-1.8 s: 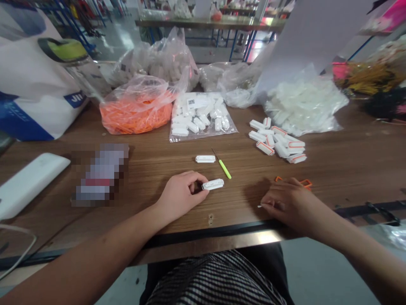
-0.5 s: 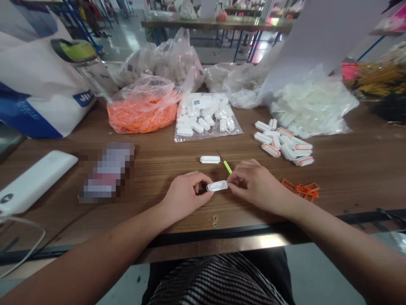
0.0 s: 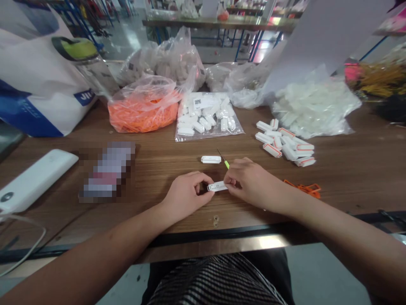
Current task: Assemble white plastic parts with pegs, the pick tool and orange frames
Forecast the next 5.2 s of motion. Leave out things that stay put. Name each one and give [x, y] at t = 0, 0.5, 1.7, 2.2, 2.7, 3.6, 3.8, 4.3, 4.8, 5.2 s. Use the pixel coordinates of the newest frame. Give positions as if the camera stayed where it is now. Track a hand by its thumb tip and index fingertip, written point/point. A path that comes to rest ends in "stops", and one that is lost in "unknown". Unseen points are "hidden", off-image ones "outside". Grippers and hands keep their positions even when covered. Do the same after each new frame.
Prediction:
small white peg: [265, 209] [265, 209] [265, 209] [265, 209] [265, 209] [265, 209] [265, 209] [265, 209] [265, 209] [254, 197]
right hand: [228, 182]/[230, 188] [233, 185]/[224, 187] [228, 186]/[230, 192] [230, 185]/[230, 189] [229, 183]/[233, 191] [230, 190]/[227, 191] [248, 182]/[245, 187] [267, 206]/[274, 217] [266, 207]/[267, 213] [255, 195]/[261, 204]

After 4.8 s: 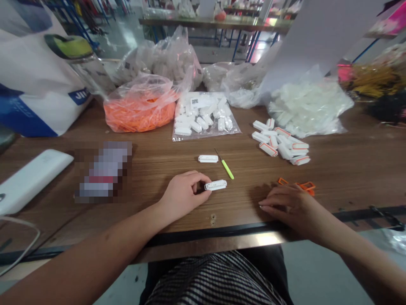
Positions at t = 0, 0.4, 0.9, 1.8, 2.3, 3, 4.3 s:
clear plastic bag of pegs: [246, 87] [246, 87] [246, 87] [246, 87] [246, 87] hidden [261, 117]
small white peg: [261, 207] [251, 195] hidden hidden hidden hidden hidden
right hand: [262, 205]/[263, 211] [252, 194]/[257, 202] [225, 182]/[228, 187] [227, 187]/[224, 190] [225, 180]/[227, 187] unknown

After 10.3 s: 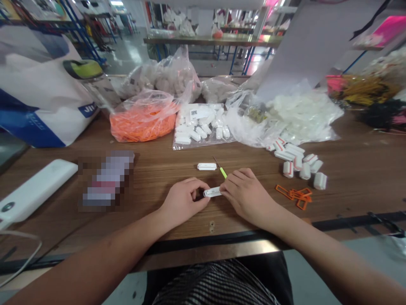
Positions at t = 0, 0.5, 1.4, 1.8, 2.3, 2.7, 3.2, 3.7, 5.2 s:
green-handled pick tool: [223, 173] [223, 173] [223, 173] [223, 173] [223, 173] [223, 173] [223, 173] [223, 173] [243, 178]
right hand: [223, 188]/[224, 194] [225, 192]/[223, 197] [243, 181]/[243, 186] [242, 179]/[243, 186] [224, 189]/[227, 194] [225, 190]/[226, 195] [226, 191]/[224, 195] [225, 194]/[222, 195] [227, 177]/[224, 188]

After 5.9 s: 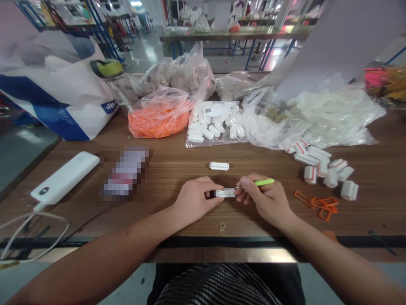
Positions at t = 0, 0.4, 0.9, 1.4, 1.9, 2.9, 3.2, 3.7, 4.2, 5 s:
green-handled pick tool: [260, 183] [263, 184] [260, 186] [255, 193] [259, 190] [259, 189] [255, 190] [258, 196] [257, 195] [259, 199]
right hand: [242, 179]/[238, 190] [243, 180]/[238, 192] [242, 182]/[238, 193] [238, 190]/[235, 200] [239, 186]/[236, 198] [239, 186]/[235, 198] [236, 188]/[233, 200] [239, 191]/[235, 200] [239, 192]/[234, 201] [239, 193]/[236, 204]

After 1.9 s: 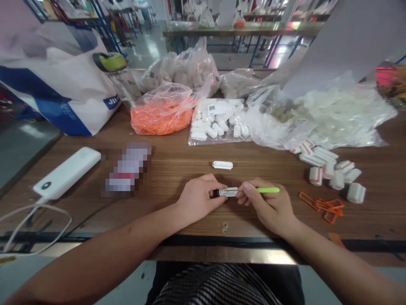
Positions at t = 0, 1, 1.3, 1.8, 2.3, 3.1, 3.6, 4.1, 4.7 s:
green-handled pick tool: [263, 190] [264, 189] [260, 190] [263, 196] [262, 196] [264, 199] [268, 196] stops

